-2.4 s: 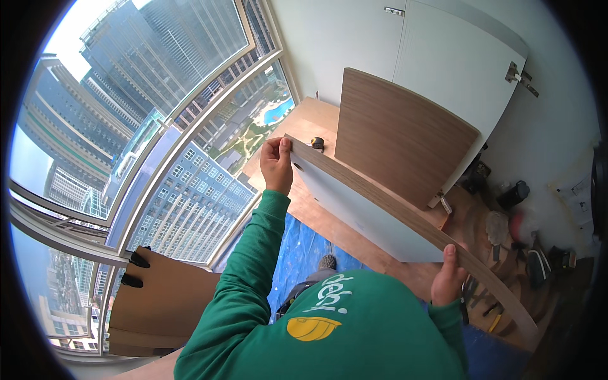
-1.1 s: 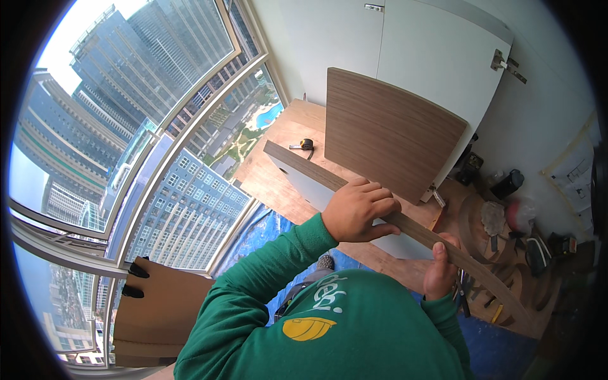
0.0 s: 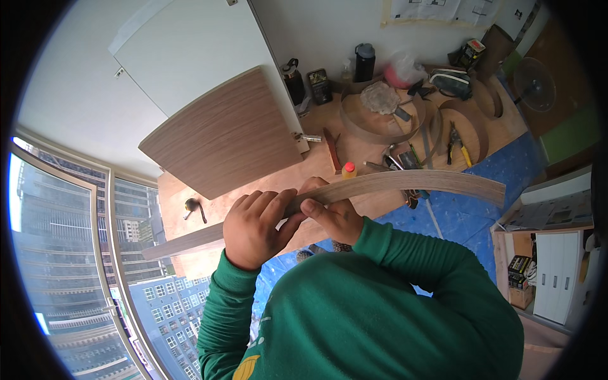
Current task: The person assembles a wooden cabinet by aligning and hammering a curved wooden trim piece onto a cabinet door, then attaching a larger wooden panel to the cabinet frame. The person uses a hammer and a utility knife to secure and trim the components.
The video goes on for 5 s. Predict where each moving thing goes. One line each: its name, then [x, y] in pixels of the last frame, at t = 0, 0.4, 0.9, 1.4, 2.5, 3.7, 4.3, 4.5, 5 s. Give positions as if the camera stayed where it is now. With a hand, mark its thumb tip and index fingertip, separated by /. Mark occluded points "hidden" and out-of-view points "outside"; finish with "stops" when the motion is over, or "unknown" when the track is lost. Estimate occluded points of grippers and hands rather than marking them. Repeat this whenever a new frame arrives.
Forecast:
white cabinet door with wood-grain edge strip: [309, 199] [275, 220] [238, 232] [232, 235] [306, 206] [299, 208] stops
left hand: [304, 216]/[291, 194] [259, 239]/[233, 217] [174, 255]/[154, 238] [155, 262]/[142, 247] [244, 229]/[223, 209] [242, 225]/[223, 210] stops
right hand: [304, 204]/[302, 206] [305, 217]/[309, 209] [312, 208]/[314, 199] [315, 211]/[317, 198] [370, 200]/[372, 191] [416, 201]/[419, 192] [388, 207]/[397, 195] [387, 204]/[395, 196] [387, 198]/[392, 191]

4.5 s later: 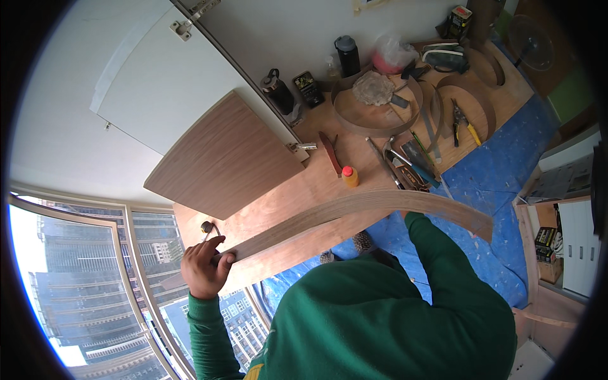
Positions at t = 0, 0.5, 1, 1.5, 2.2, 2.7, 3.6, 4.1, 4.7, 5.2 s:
claw hammer with teal handle: [409, 164] [410, 163] [403, 161] [404, 163] [406, 157] [414, 154] [447, 185] [439, 186] [461, 173] [459, 173]
right hand: [400, 197]/[406, 187] [398, 191]/[403, 182] [425, 175]/[430, 171] [422, 180]/[428, 170] [417, 178]/[420, 174] [421, 177]/[424, 173] [435, 192]/[436, 191] [426, 190]/[430, 186] [436, 185]/[432, 189] [436, 185]/[429, 191]

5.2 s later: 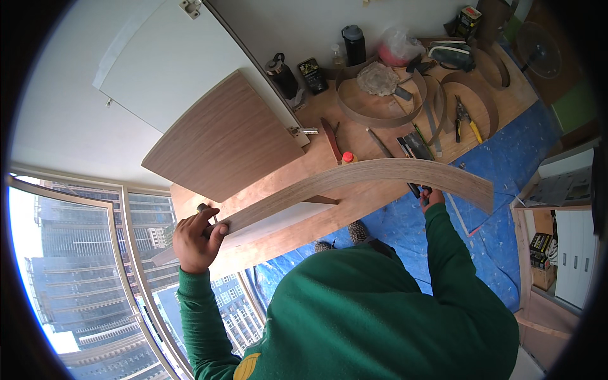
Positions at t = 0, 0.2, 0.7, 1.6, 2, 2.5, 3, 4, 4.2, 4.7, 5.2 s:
white cabinet door with wood-grain edge strip: [290, 201] [289, 201] [290, 202] [290, 200] [287, 203] [287, 204] [264, 215] [236, 223] [236, 223] [236, 230] [240, 228]
claw hammer with teal handle: [459, 167] [449, 177] [455, 156] [457, 153] [439, 183] [439, 185] [461, 197] [516, 273] [404, 262] [240, 215] [316, 178]
left hand: [230, 225]/[216, 212] [230, 225]/[216, 212] [231, 226]/[216, 212] [230, 223]/[216, 211] [231, 225]/[216, 212] [232, 226]/[216, 214] [238, 238]/[217, 217] [216, 245]/[225, 209] [218, 243]/[227, 206] [219, 246]/[233, 213] [217, 243]/[233, 212]
right hand: [436, 179]/[428, 185] [434, 178]/[427, 184] [430, 177]/[427, 182] [426, 174]/[429, 174] [420, 184]/[419, 186] [424, 179]/[420, 180] [438, 205]/[440, 208] [495, 258]/[495, 247] [378, 275]/[371, 263] [242, 239]/[258, 251] [312, 205]/[325, 220]

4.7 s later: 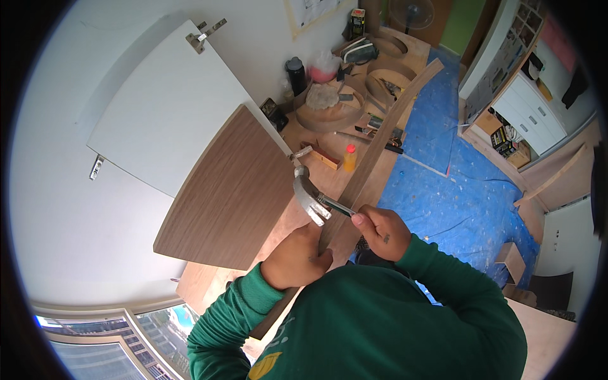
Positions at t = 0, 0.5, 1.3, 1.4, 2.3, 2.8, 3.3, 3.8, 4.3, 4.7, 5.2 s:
white cabinet door with wood-grain edge strip: [337, 220] [341, 215] [346, 220] [346, 221] [347, 226] [346, 226] [357, 219] [358, 226] [359, 223] [355, 220] [353, 218]
claw hammer with teal handle: [333, 204] [371, 140] [370, 162] [365, 167] [346, 189] [347, 186] [402, 108] [358, 148] [357, 128] [404, 106] [394, 134]
left hand: [328, 253]/[323, 210] [323, 251]/[324, 208] [333, 256]/[333, 208] [333, 256]/[333, 209] [335, 257]/[332, 214] [335, 253]/[332, 214] [341, 257]/[338, 216] [345, 262]/[343, 218] [345, 261]/[342, 218] [342, 259]/[340, 215] [339, 259]/[338, 213]
right hand: [355, 216]/[365, 227] [386, 153]/[391, 170] [386, 173]/[391, 191] [385, 174]/[391, 191] [373, 196]/[385, 211] [371, 194]/[384, 209] [401, 130]/[405, 142] [379, 172]/[377, 168] [375, 152]/[381, 149] [401, 140]/[403, 137] [396, 162]/[393, 146]

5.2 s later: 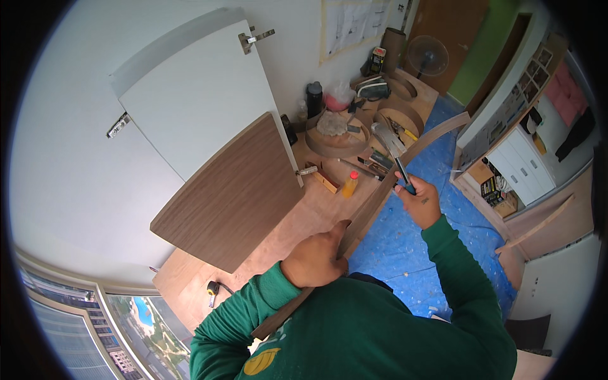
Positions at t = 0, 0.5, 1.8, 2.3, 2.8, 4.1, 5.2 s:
claw hammer with teal handle: [399, 164] [399, 164] [419, 192] [419, 178] [427, 175] [370, 192] [382, 187]
left hand: [340, 263]/[344, 223] [342, 261]/[344, 222] [338, 257]/[347, 207] [338, 258]/[347, 208] [343, 258]/[353, 208] [344, 259]/[340, 224] [337, 255]/[335, 223]
right hand: [397, 188]/[396, 175] [398, 188]/[400, 173] [423, 210]/[422, 194] [423, 201]/[421, 182] [428, 200]/[425, 184] [382, 214]/[385, 220] [385, 206]/[383, 214]

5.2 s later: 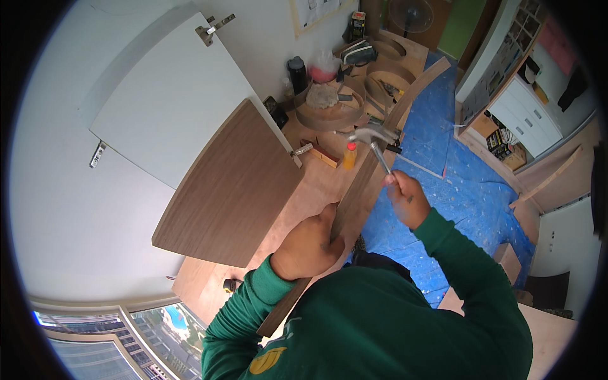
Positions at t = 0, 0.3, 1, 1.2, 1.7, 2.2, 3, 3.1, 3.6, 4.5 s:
white cabinet door with wood-grain edge strip: [349, 214] [350, 216] [340, 214] [341, 215] [338, 222] [331, 228] [334, 232] [338, 228] [344, 226] [328, 235]
claw hammer with teal handle: [380, 157] [382, 147] [385, 139] [395, 134] [396, 134] [385, 126] [387, 125] [391, 125] [386, 130] [378, 135]
left hand: [340, 240]/[334, 205] [342, 242]/[336, 206] [344, 236]/[333, 210] [347, 230]/[335, 211] [350, 196]/[331, 201] [365, 154]/[337, 174] [300, 286]/[277, 285] [302, 286]/[278, 290] [305, 288]/[277, 287] [279, 318]/[255, 315]
right hand: [386, 177]/[386, 186] [388, 172]/[388, 181] [385, 152]/[385, 169] [380, 147]/[387, 160] [372, 148]/[387, 157] [364, 146]/[377, 153] [369, 148]/[379, 150] [380, 145]/[383, 153] [394, 146]/[390, 160] [391, 143]/[394, 165]

